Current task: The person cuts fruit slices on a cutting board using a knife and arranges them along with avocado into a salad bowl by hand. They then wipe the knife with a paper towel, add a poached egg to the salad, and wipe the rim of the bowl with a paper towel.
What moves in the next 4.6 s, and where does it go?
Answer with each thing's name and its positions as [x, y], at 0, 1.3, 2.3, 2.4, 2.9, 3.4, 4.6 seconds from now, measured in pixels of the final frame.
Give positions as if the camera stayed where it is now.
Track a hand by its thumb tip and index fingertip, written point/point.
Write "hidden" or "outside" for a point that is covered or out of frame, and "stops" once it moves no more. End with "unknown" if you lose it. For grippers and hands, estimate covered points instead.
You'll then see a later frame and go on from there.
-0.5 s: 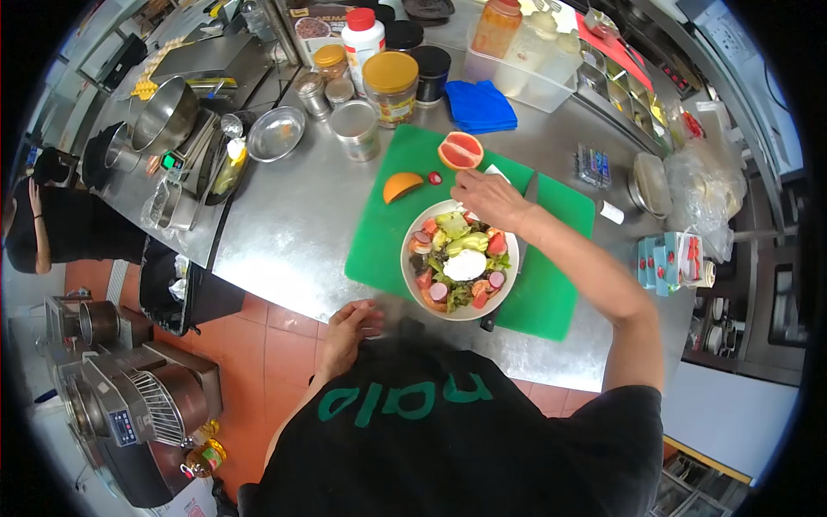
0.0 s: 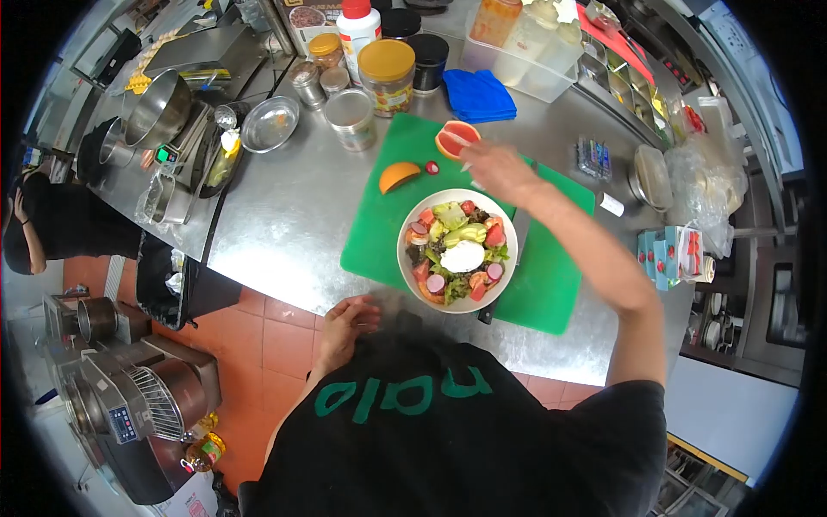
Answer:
white paper towel: hidden [529, 199] [402, 211] [401, 219] [405, 241] [410, 252] [459, 325]
left hand: [359, 299]/[368, 299] [359, 297]/[368, 297] [411, 220]/[402, 207] [413, 224]/[406, 212] [401, 247]/[408, 235] [402, 253]/[412, 243] [452, 328]/[452, 319]
right hand: [472, 173]/[468, 165] [490, 202]/[483, 191] [469, 334]/[476, 319] [475, 333]/[482, 321] [471, 335]/[477, 329] [473, 339]/[478, 334] [507, 288]/[502, 282]

